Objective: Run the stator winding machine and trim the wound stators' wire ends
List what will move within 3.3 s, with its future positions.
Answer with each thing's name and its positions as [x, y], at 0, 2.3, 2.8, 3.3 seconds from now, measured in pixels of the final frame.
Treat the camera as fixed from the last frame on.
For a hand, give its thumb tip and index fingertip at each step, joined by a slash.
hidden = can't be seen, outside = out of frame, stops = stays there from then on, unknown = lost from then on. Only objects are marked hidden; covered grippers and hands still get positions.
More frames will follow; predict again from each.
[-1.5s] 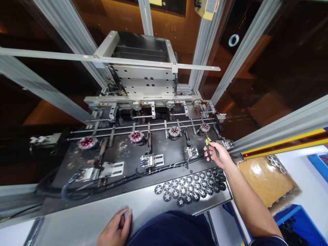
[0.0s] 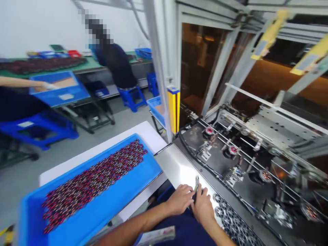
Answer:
red-wire wound stator: [209, 131] [210, 132] [184, 149] [179, 166]
red-wire wound stator: [233, 150] hidden hidden [184, 170]
left hand: [193, 201]/[195, 194] [213, 133]/[214, 129] [187, 153]/[188, 148] [184, 164]/[184, 163]

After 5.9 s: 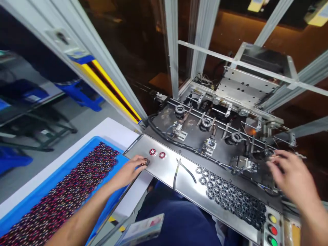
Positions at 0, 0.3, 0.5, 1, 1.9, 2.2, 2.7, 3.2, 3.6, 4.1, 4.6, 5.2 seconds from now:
copper-wire wound stator: [272, 159] [162, 170] [160, 165] stops
bare dark stator core: [202, 180] [202, 180] [202, 180] [201, 185] [193, 188] [192, 189] [180, 204] [179, 104] [179, 108] stops
left hand: [148, 164]/[149, 165] [151, 164]/[151, 158] [146, 166]/[147, 164] [162, 182]/[163, 178] [189, 185]/[199, 173] [186, 193]/[193, 178] [176, 213]/[187, 191] [141, 164]/[142, 158] [141, 168]/[142, 164] [143, 168]/[145, 166] [153, 167]/[155, 164] [166, 176]/[168, 169]
right hand: [261, 161]/[262, 162] [157, 175]/[159, 172] [167, 176]/[167, 171] [198, 191]/[199, 185] [191, 204]/[197, 184] [194, 198]/[193, 193] [189, 224]/[179, 223] [177, 106]/[178, 110] [178, 109]/[177, 106] [176, 110]/[177, 107] [176, 111]/[177, 108] [186, 112]/[179, 110]

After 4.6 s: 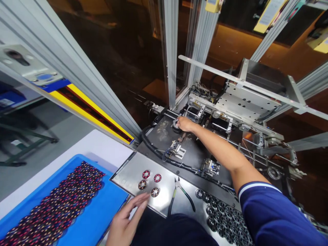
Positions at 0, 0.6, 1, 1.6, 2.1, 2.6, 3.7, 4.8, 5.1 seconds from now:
bare dark stator core: hidden hidden [198, 195] [198, 206] [203, 244] outside [204, 137] [207, 140] [209, 141]
left hand: [147, 203]/[149, 195] [162, 211]/[165, 202] [194, 203]/[200, 197] [210, 225]/[207, 216] outside/[205, 238] outside [172, 215]/[167, 198] [202, 241]/[213, 232] [206, 235]/[205, 227]
right hand: [174, 126]/[175, 122] [184, 128]/[177, 125] [180, 132]/[178, 128] outside/[225, 230] outside outside [204, 140]/[203, 136] [211, 142]/[213, 140] [240, 231]/[237, 217]

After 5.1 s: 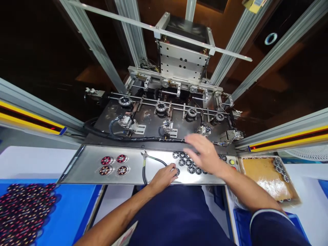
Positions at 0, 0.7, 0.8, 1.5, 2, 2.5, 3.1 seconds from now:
bare dark stator core: [176, 172] [172, 182] [174, 188] [194, 111] stops
bare dark stator core: hidden hidden hidden [183, 163] [178, 165] [173, 161] [149, 173]
left hand: [179, 178]/[179, 173] [170, 188]/[169, 177] [170, 194]/[173, 183] [178, 171]/[183, 164] [178, 170]/[178, 167] [173, 166]/[175, 159] [151, 183]/[147, 168]
right hand: [184, 150]/[182, 144] [181, 191]/[171, 182] [184, 186]/[174, 190] [195, 110]/[195, 112] [193, 114]/[190, 110] [191, 113]/[190, 109] [155, 181]/[136, 175]

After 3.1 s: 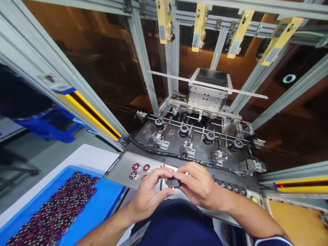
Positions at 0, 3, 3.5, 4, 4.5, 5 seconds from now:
bare dark stator core: [174, 182] hidden hidden hidden [238, 144] [238, 144]
right hand: [178, 188]/[169, 179] [224, 145]/[212, 137] [209, 137]/[201, 133] [187, 135]/[182, 131] [239, 182]/[239, 167] [248, 231]/[256, 220]

